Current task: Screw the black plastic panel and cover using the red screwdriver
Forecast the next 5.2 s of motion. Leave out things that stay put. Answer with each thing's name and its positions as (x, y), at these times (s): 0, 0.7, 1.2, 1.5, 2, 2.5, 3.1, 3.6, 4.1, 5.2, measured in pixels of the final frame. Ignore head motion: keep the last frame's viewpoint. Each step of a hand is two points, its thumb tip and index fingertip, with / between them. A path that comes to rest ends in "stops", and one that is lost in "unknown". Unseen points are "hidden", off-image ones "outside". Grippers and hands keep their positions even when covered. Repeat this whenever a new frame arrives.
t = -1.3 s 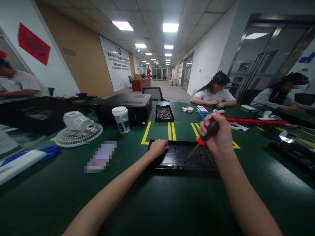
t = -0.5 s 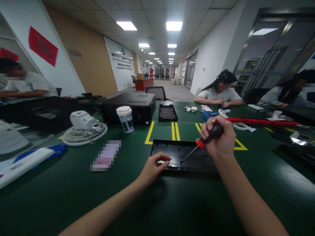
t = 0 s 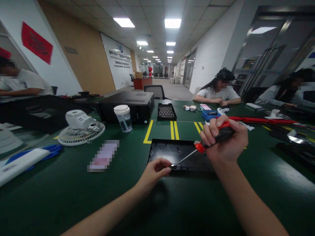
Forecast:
red and black screwdriver: (205, 145) (202, 146) (203, 152) (200, 151) (196, 144) (182, 142) (178, 146) (177, 146) (178, 146) (180, 143)
left hand: (171, 170)/(170, 165) (171, 170)/(172, 167) (172, 172)/(174, 171) (170, 168)/(172, 164) (151, 154)/(155, 151) (153, 158)/(155, 153) stops
right hand: (233, 120)/(225, 128) (227, 122)/(220, 130) (233, 131)/(219, 142) (230, 130)/(217, 139) (214, 120)/(206, 129) (184, 122)/(183, 128) (175, 127)/(176, 133) (174, 128)/(175, 134) (175, 128)/(175, 133) (180, 124)/(179, 130)

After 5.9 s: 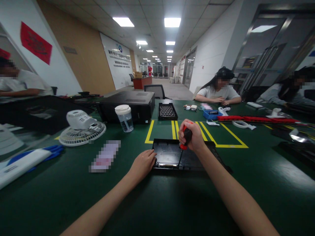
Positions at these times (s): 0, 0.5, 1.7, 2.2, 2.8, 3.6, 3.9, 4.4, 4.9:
right hand: (185, 123)/(184, 129) (180, 128)/(180, 133) (186, 126)/(178, 134) (185, 128)/(178, 133) (186, 128)/(180, 133) (181, 130)/(186, 135) (181, 131)/(187, 135) (180, 130)/(188, 135) (178, 132)/(188, 134)

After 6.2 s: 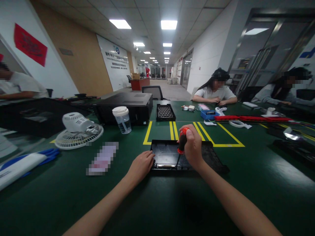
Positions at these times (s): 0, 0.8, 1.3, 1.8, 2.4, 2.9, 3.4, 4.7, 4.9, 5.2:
right hand: (188, 129)/(181, 133) (185, 130)/(184, 135) (184, 131)/(187, 137) (183, 130)/(188, 138) (180, 132)/(188, 138) (180, 132)/(189, 139) (180, 130)/(187, 135) (188, 130)/(180, 136) stops

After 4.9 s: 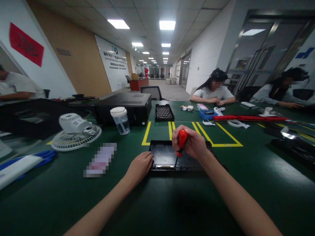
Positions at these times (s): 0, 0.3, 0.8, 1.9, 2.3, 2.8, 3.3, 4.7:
right hand: (186, 130)/(179, 137) (186, 131)/(179, 136) (186, 132)/(180, 134) (184, 133)/(187, 134) (181, 134)/(187, 136) (180, 132)/(186, 136) (179, 132)/(187, 138) (179, 131)/(190, 139)

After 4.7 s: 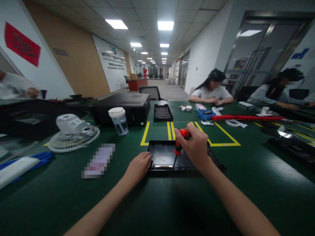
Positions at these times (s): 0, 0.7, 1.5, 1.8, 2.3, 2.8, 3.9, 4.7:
right hand: (177, 130)/(188, 139) (177, 131)/(187, 137) (175, 133)/(171, 136) (175, 136)/(170, 130) (176, 133)/(177, 137) (181, 127)/(178, 136) (177, 129)/(172, 133) (178, 130)/(177, 131)

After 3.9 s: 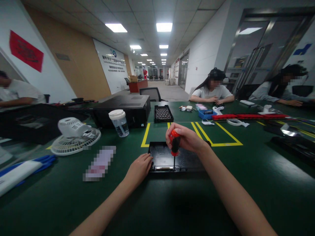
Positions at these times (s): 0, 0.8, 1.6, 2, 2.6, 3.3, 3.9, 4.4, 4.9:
right hand: (176, 130)/(171, 134) (177, 131)/(176, 133) (174, 133)/(178, 134) (170, 136)/(178, 135) (169, 133)/(179, 134) (169, 131)/(178, 131) (169, 130)/(176, 131) (167, 132)/(167, 135) (169, 133)/(171, 138)

